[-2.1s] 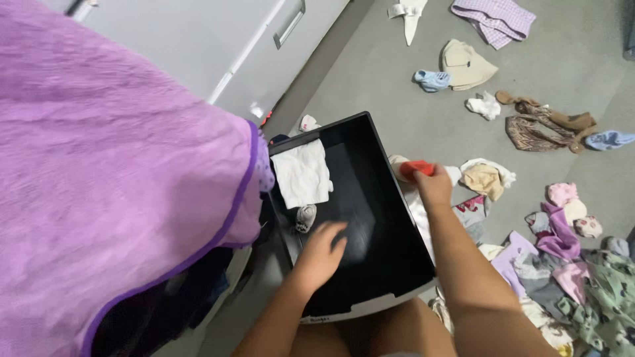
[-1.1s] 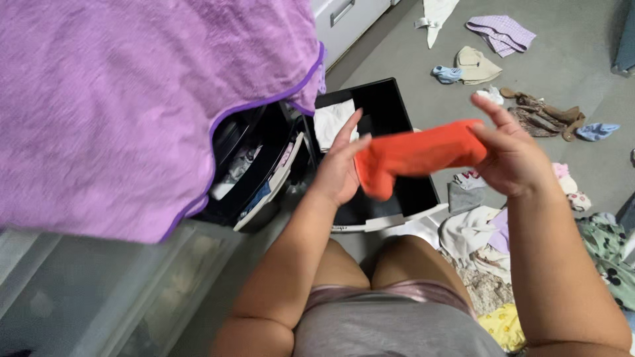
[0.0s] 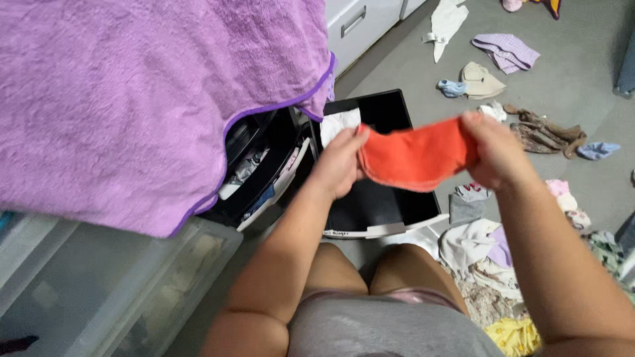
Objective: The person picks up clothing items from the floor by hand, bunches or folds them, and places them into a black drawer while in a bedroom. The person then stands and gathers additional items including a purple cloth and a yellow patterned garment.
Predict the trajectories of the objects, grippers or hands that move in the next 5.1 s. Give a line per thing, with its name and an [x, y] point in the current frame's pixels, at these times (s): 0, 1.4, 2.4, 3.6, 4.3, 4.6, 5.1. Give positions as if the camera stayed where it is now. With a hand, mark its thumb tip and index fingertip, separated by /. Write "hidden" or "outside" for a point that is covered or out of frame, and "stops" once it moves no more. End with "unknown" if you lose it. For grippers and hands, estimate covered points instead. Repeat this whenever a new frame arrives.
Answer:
orange cloth: [417, 156] [373, 149] [367, 145] stops
beige cloth: [463, 163] [463, 163] [463, 163] [463, 163] [463, 163] [463, 163] [465, 179]
cream rolled sock: [406, 156] [406, 156] [406, 156] [406, 156] [409, 164] [422, 158] [351, 233]
white rolled sock: [437, 158] [437, 158] [437, 158] [437, 158] [442, 168] [415, 153] [348, 218]
black and white patterned sock: [327, 172] [327, 172] [327, 172] [326, 184] [340, 202] [336, 211] [336, 211]
gray sock with maroon trim: [468, 200] [468, 200] [453, 201] [362, 209] stops
left hand: [364, 126]/[373, 127] [343, 151]/[339, 138] [372, 239]/[371, 223] [340, 210]/[333, 191] [368, 207]/[366, 204] [378, 184]/[374, 176] [359, 236]/[352, 221]
right hand: [473, 112]/[463, 114] [375, 149]/[374, 147] [442, 212]/[461, 199] [438, 190]/[438, 184] [412, 173]/[415, 165] [419, 168]/[427, 160] [466, 179]/[472, 179]

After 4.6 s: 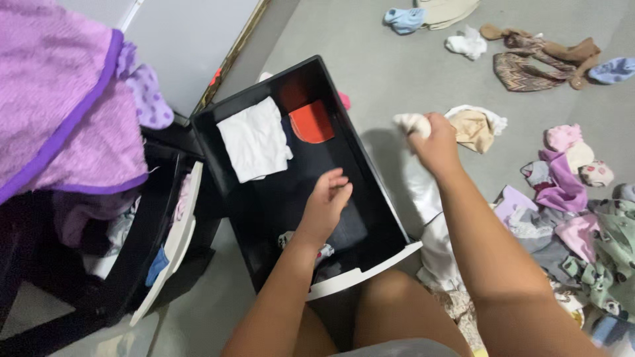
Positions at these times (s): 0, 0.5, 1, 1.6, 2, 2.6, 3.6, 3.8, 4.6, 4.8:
pinkish purple cloth: [562, 183] [562, 183] [562, 183] [562, 183] [604, 189] [531, 285] [301, 302] [324, 287] [298, 278] [298, 246]
beige cloth: [472, 130] [483, 140] [451, 249] [394, 245] [402, 293] outside stops
long white sock: [482, 112] [482, 112] [482, 112] [466, 115] [361, 217] stops
cream rolled sock: [414, 124] [325, 252] [348, 242] stops
white rolled sock: [403, 121] [318, 232] [321, 216] stops
left hand: [349, 189]/[342, 171] [338, 254]/[327, 229] [445, 261]/[433, 195] [388, 206]/[391, 187] [352, 234]/[335, 221] [454, 308]/[445, 262] [244, 276]/[243, 233] [270, 250]/[290, 211] [262, 250]/[264, 224] [245, 222]/[248, 205]
right hand: [412, 141]/[423, 124] [484, 136]/[493, 133] [470, 234]/[460, 226] [434, 201]/[431, 194] [556, 204]/[577, 197] [545, 271]/[554, 249] [393, 216]/[345, 223] [380, 213]/[339, 205] [350, 203]/[342, 208] [375, 169]/[372, 173]

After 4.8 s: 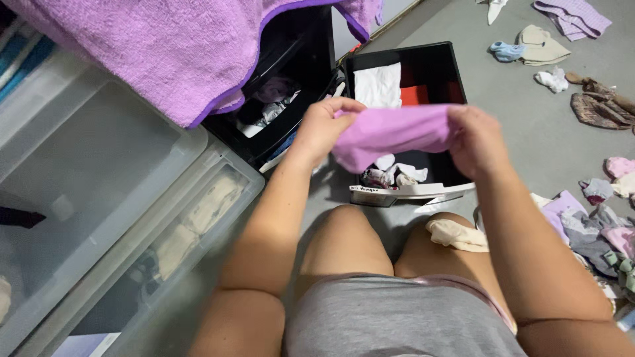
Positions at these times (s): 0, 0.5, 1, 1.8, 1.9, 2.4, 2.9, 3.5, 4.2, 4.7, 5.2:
pinkish purple cloth: [395, 134] [418, 101] [425, 100] [411, 144] [409, 143] [396, 122] [397, 155] [383, 121] [413, 116] stops
gray pants with pale cuffs: [589, 230] [589, 230] [589, 230] [589, 230] [589, 230] [589, 230] [589, 230] [589, 230] [574, 236] [631, 252] [609, 284]
left hand: [358, 117]/[363, 108] [354, 90]/[359, 84] [358, 109]/[359, 92] [368, 136]/[385, 128] [368, 140]/[381, 134] [385, 134]/[406, 125] [379, 145]/[397, 143] [380, 114]/[382, 113] [381, 123]/[383, 122] [457, 211]/[459, 205] [467, 257]/[472, 250]
right hand: [454, 109]/[450, 112] [488, 80]/[480, 63] [490, 89]/[487, 65] [461, 118]/[443, 119] [456, 123]/[442, 123] [390, 144]/[401, 116] [488, 159]/[485, 147] [435, 239]/[461, 225] [504, 252]/[521, 254] [617, 268]/[619, 274] outside

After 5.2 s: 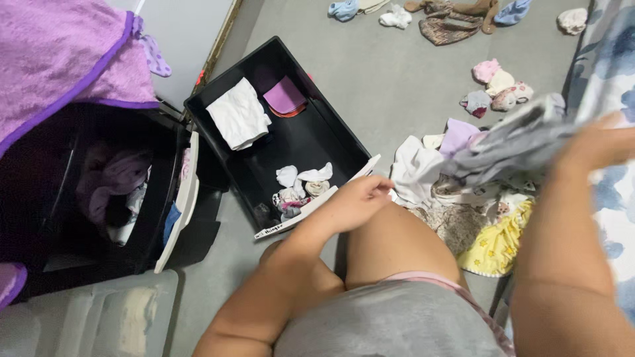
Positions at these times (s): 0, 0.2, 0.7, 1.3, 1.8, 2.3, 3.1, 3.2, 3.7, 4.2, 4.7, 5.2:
gray shorts with pink bow: hidden [449, 179] [473, 168] [418, 124] [270, 121] [259, 149] [200, 126] [223, 125] [206, 91] [250, 180] [334, 208] [325, 187]
gray pants with pale cuffs: [511, 144] [539, 149] [539, 149] hidden hidden hidden hidden hidden hidden hidden hidden hidden
left hand: [389, 200]/[392, 188] [379, 209]/[383, 201] [397, 182]/[394, 168] [368, 172]/[343, 115] [240, 147]/[219, 137] [191, 154]/[197, 139] [158, 103]/[141, 83] [161, 101]/[143, 68] [274, 118]/[259, 100] [236, 139]/[263, 122] [337, 166]/[338, 154] [314, 173]/[301, 165]
right hand: [607, 115]/outside [439, 167]/[447, 154] [472, 143]/[475, 139] [446, 89]/[440, 85] [347, 64]/[345, 55] [340, 94]/[284, 44] [279, 79]/[207, 105] [298, 95]/[255, 106] [213, 84]/[203, 75] [300, 253]/[274, 250] [367, 261]/[334, 265] [341, 257]/[309, 262]

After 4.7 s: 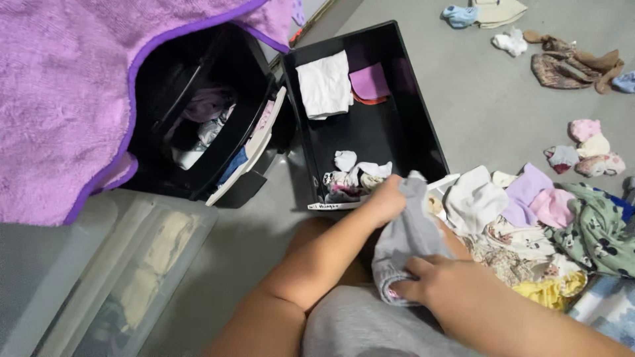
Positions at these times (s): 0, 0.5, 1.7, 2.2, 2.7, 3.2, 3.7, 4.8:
gray shorts with pink bow: [409, 236] [412, 214] [387, 177] [355, 179] [309, 72] [311, 81] [300, 85] [300, 85]
lavender cloth: [526, 194] [526, 194] [526, 194] [526, 194] [526, 194] [526, 194] [497, 213] [365, 118]
small cream sock: [503, 179] [503, 179] [503, 179] [503, 179] [503, 179] [503, 179] [503, 195] [314, 157]
left hand: [404, 195]/[408, 184] [380, 192]/[369, 179] [365, 172]/[379, 168] [321, 143]/[339, 152] [284, 103]/[274, 93] [328, 98]/[328, 81] [340, 105]/[331, 80] [311, 154]/[310, 138]
right hand: [435, 301]/[397, 291] [416, 288]/[382, 278] [393, 153]/[383, 125] [383, 149]/[360, 151] [327, 91]/[317, 85] [400, 121]/[404, 101] [514, 193]/[530, 203] [369, 104]/[364, 102]

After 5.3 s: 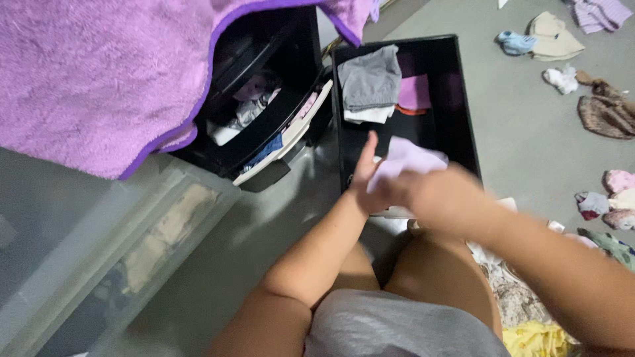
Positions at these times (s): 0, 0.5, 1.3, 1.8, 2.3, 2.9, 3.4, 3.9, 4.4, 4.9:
lavender cloth: [409, 162] [435, 167] [431, 163] [453, 165] [411, 161] [398, 89] [394, 91] [404, 61] [397, 92] [406, 144]
small cream sock: [385, 178] [396, 196] [390, 163] [404, 195] [386, 194] [368, 194] [362, 192] [362, 196] [369, 194] hidden
left hand: [371, 141]/[413, 153] [409, 163]/[429, 161] [400, 174]/[403, 162] [406, 140]/[438, 148] [406, 165]/[406, 163] [372, 194]/[372, 180] [367, 192]/[366, 180] [367, 194]/[367, 183] [372, 185]/[373, 181] [394, 133]/[397, 128]
right hand: [403, 207]/[383, 196] [445, 147]/[437, 129] [449, 164]/[452, 154] [497, 173]/[495, 176] [424, 161]/[416, 155] [401, 90]/[399, 81] [400, 95]/[407, 78] [404, 84]/[400, 69] [413, 91]/[405, 87] [433, 123]/[424, 111]

